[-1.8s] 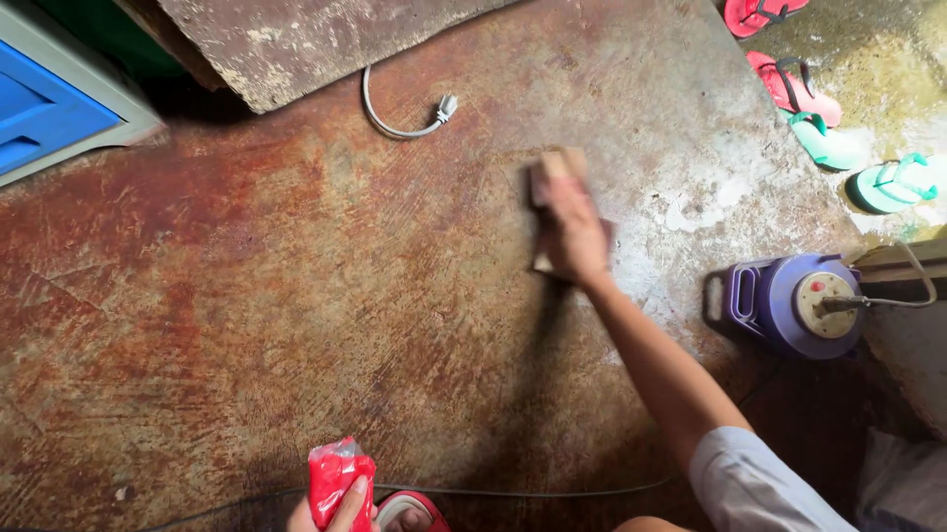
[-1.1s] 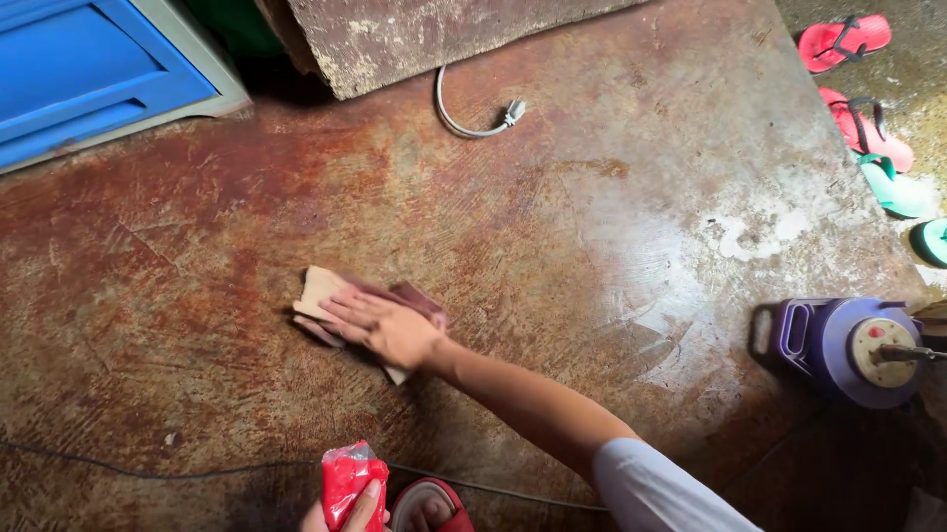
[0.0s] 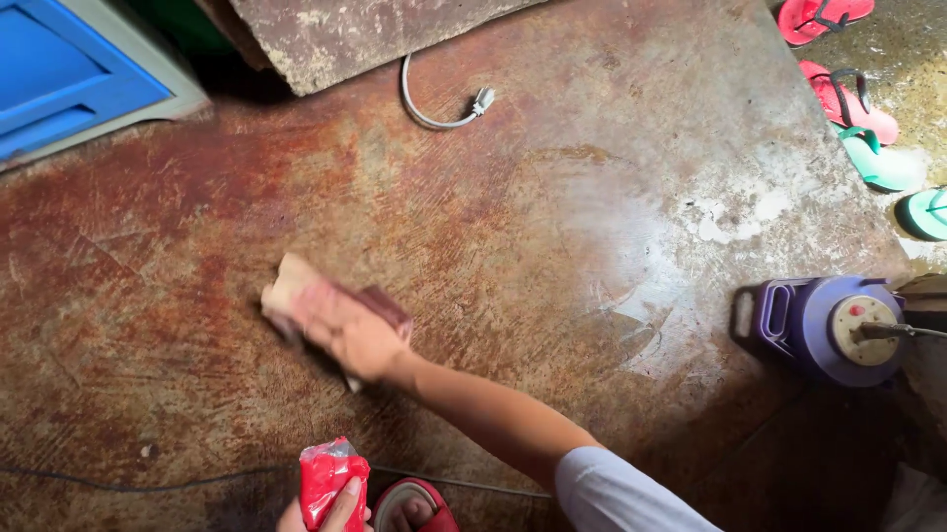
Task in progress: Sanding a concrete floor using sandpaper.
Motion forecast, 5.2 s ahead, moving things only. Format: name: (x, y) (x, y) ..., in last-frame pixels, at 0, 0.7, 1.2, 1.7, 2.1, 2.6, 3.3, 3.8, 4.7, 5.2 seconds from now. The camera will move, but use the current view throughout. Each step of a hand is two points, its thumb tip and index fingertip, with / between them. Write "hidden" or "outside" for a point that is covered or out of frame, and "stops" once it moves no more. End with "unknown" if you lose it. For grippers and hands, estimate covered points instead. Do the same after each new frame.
tan and brown folded cloth: (334, 315) (535, 292) (458, 252) (452, 226) (458, 215) (325, 108) (462, 26) (239, 70) (269, 77) (393, 33)
red plastic packet of wax: (333, 483) (382, 370) (317, 234) (368, 133) (349, 96) (249, 189) (200, 220) (257, 195) (203, 254) (219, 204)
white power cord with plug: (482, 102) (482, 102) (482, 102) (482, 102) (482, 102) (482, 102) outside outside stops
left hand: (355, 488)/(352, 477) (368, 346)/(383, 330) (288, 205)/(318, 198) (374, 108)/(370, 121) (358, 78)/(349, 88) (245, 160)/(253, 168) (199, 195)/(201, 190) (255, 171)/(263, 171) (201, 228)/(205, 223) unknown
right hand: (332, 321)/(302, 301) (541, 305)/(537, 262) (451, 269)/(419, 244) (453, 253)/(423, 216) (453, 236)/(433, 200) (320, 124)/(294, 81) (448, 26)/outside (242, 77)/(216, 32) (240, 60)/(244, 48) (384, 25)/(370, 1)

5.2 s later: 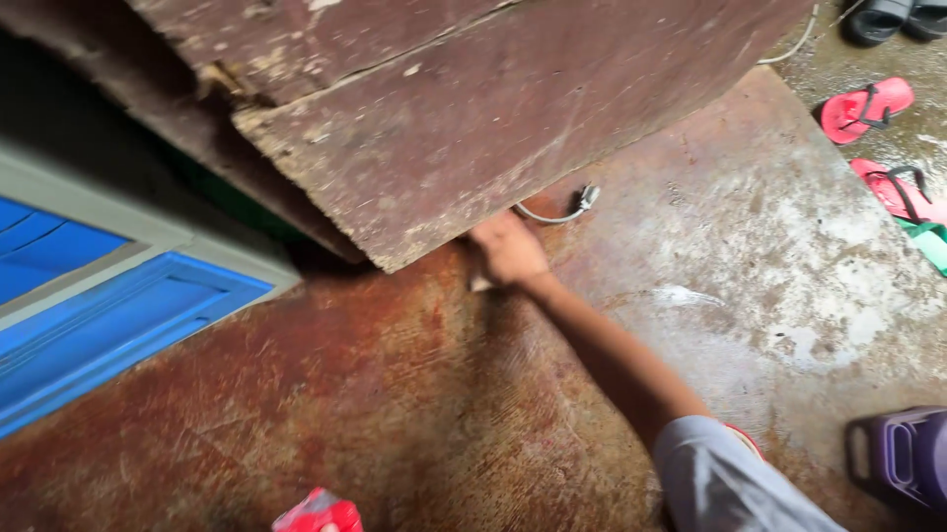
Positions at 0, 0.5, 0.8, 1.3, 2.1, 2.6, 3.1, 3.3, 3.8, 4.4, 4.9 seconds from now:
tan and brown folded cloth: (494, 254) (535, 248) (518, 336) (778, 192) (769, 174) (629, 243) (764, 142) (691, 187) (821, 181) (773, 315) (844, 285)
red plastic packet of wax: (376, 491) (392, 442) (401, 412) (480, 378) (631, 271) (581, 245) (622, 279) (633, 274) (643, 253) (687, 260) (666, 270)
white power cord with plug: (587, 197) (587, 197) (587, 197) (587, 197) (672, 233) (592, 312) (605, 215) stops
right hand: (485, 249)/(471, 230) (527, 270)/(523, 229) (523, 363)/(498, 318) (750, 193)/(775, 161) (745, 191)/(741, 157) (634, 255)/(613, 222) (730, 135)/(740, 113) (670, 184)/(670, 159) (780, 181)/(789, 159) (760, 337)/(746, 297) (818, 290)/(817, 259)

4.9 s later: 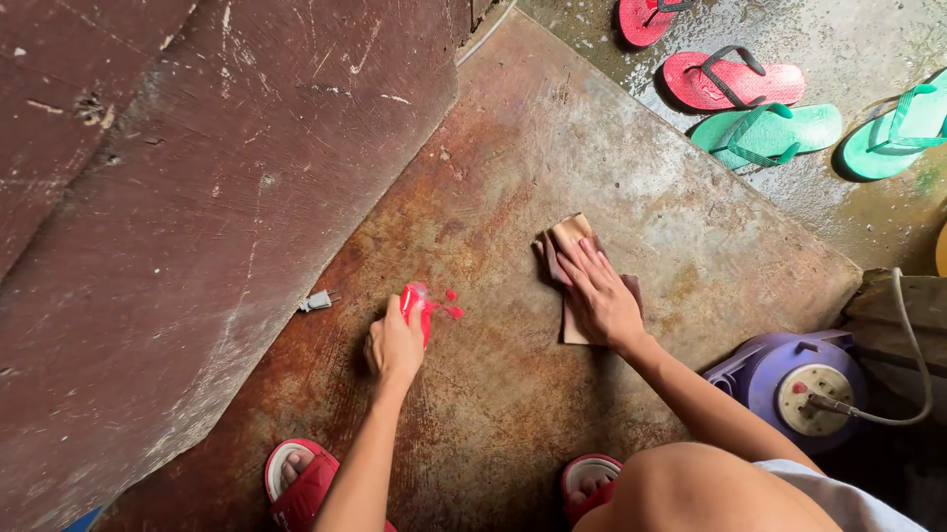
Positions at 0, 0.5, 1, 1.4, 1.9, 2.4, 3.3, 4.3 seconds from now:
tan and brown folded cloth: (586, 279) (452, 294) (506, 277) (435, 371) (490, 278) (591, 297) (649, 317) (787, 398)
red plastic packet of wax: (416, 312) (360, 324) (345, 363) (351, 363) (379, 362) (382, 332) (501, 303) (609, 298)
left hand: (420, 304)/(413, 313) (359, 308)/(351, 311) (338, 341)/(343, 342) (346, 341)/(345, 343) (377, 342)/(381, 346) (385, 312)/(389, 309) (512, 286)/(507, 276) (627, 285)/(613, 276)
right hand: (564, 292)/(558, 255) (431, 313)/(418, 279) (483, 302)/(467, 265) (433, 389)/(403, 368) (487, 292)/(472, 260) (583, 312)/(569, 282) (616, 322)/(636, 288) (760, 395)/(800, 371)

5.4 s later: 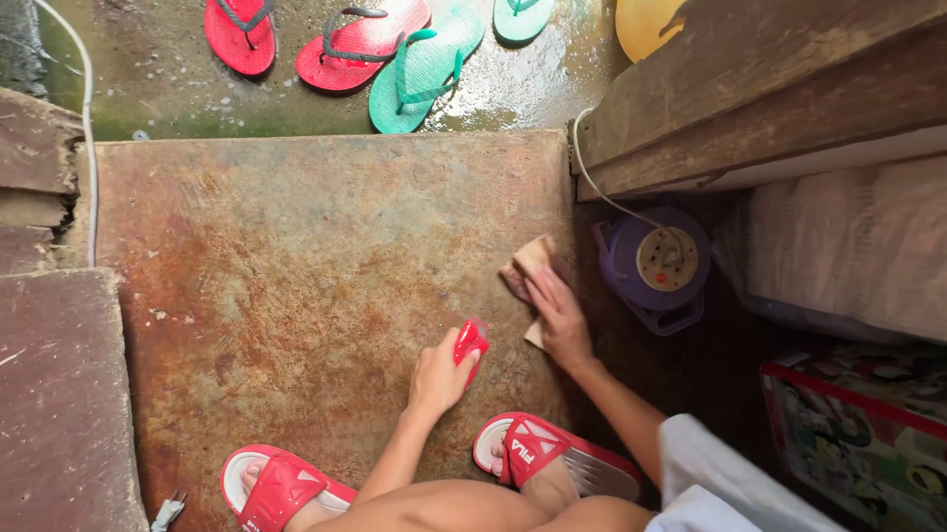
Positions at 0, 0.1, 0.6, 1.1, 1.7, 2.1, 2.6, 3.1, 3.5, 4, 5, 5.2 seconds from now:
tan and brown folded cloth: (539, 288) (556, 290) (545, 311) (561, 251) (552, 253) (467, 256) (527, 311) (578, 276) (577, 281) (504, 199) (440, 201) (438, 163)
red plastic packet of wax: (471, 350) (475, 342) (431, 310) (377, 304) (362, 313) (400, 310) (452, 272) (505, 218) (476, 203) (371, 283) (344, 297) (336, 297)
left hand: (474, 350)/(461, 334) (479, 348)/(467, 336) (436, 318)/(422, 312) (387, 292)/(373, 292) (377, 301)/(367, 301) (410, 297)/(399, 296) (455, 260)/(448, 258) (512, 199)/(495, 205) (485, 194)/(466, 191) (379, 263)/(372, 261) (341, 278)/(343, 281) (337, 279)/(339, 282)
right hand: (545, 308)/(527, 279) (559, 308)/(543, 279) (552, 342)/(539, 309) (538, 270)/(529, 243) (532, 269)/(527, 236) (458, 270)/(438, 242) (516, 324)/(500, 299) (562, 292)/(561, 257) (560, 294)/(558, 261) (491, 201)/(478, 168) (435, 211)/(414, 176) (428, 172)/(411, 141)

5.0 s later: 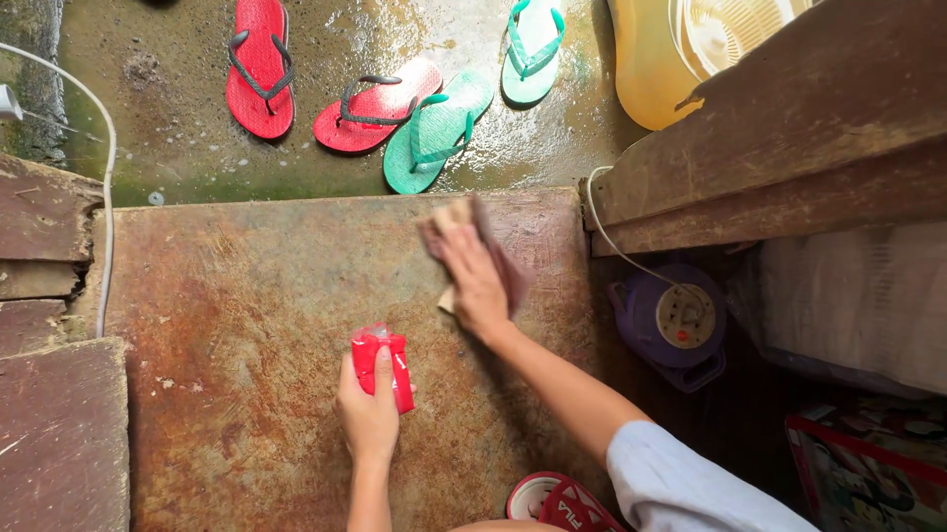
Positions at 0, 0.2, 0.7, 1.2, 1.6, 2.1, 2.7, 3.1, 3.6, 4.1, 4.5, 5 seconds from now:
tan and brown folded cloth: (472, 257) (469, 221) (344, 280) (356, 353) (505, 280) (517, 292) (480, 318) (243, 388) (223, 313) (222, 314) (124, 398) (282, 297)
red plastic packet of wax: (382, 369) (374, 371) (318, 415) (286, 450) (338, 403) (321, 333) (163, 427) (196, 468) (170, 515) outside outside outside
left hand: (379, 352)/(380, 351) (376, 354)/(376, 353) (312, 399)/(315, 390) (296, 432)/(278, 418) (342, 386)/(333, 370) (330, 336)/(320, 335) (172, 408)/(169, 408) (178, 450)/(185, 437) (153, 496)/(171, 481) (118, 519)/(137, 498) (103, 524)/(132, 503) (104, 525)/(131, 505)
right hand: (466, 267)/(445, 234) (459, 228)/(442, 200) (341, 293)/(307, 271) (348, 362)/(319, 344) (480, 284)/(466, 258) (499, 304)/(484, 271) (474, 323)/(454, 304) (244, 413)/(210, 382) (219, 340)/(172, 311) (212, 339)/(169, 308) (104, 423)/(66, 416) (267, 309)/(232, 280)

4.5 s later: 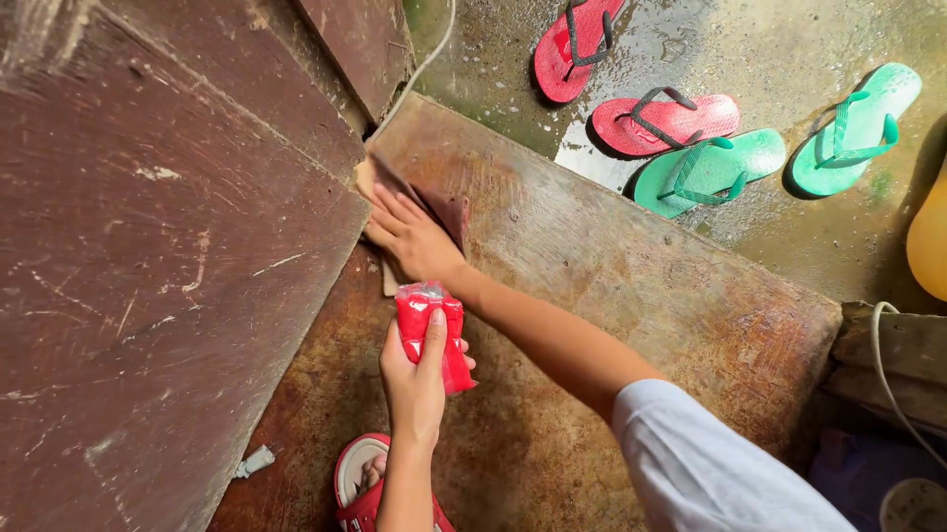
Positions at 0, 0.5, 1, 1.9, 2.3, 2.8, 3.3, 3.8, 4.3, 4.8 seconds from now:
tan and brown folded cloth: (410, 222) (592, 214) (500, 175) (514, 241) (683, 329) (550, 400) (843, 374) (811, 412) (712, 336) (639, 327)
red plastic packet of wax: (434, 337) (439, 337) (472, 329) (570, 341) (549, 335) (619, 343) (701, 348) (679, 297) (582, 302) (518, 318)
left hand: (434, 310)/(440, 307) (443, 311)/(447, 308) (480, 305)/(481, 300) (590, 319)/(577, 300) (571, 316)/(557, 300) (648, 335)/(625, 322) (723, 342)/(708, 329) (686, 309)/(669, 296) (602, 294)/(589, 281) (538, 303)/(523, 292)
right hand: (386, 232)/(368, 210) (566, 217)/(567, 176) (486, 195)/(484, 150) (519, 271)/(522, 233) (650, 333)/(653, 307) (547, 422)/(539, 395) (807, 364)/(836, 333) (776, 406)/(799, 373) (683, 337)/(696, 305) (731, 345)/(713, 319)

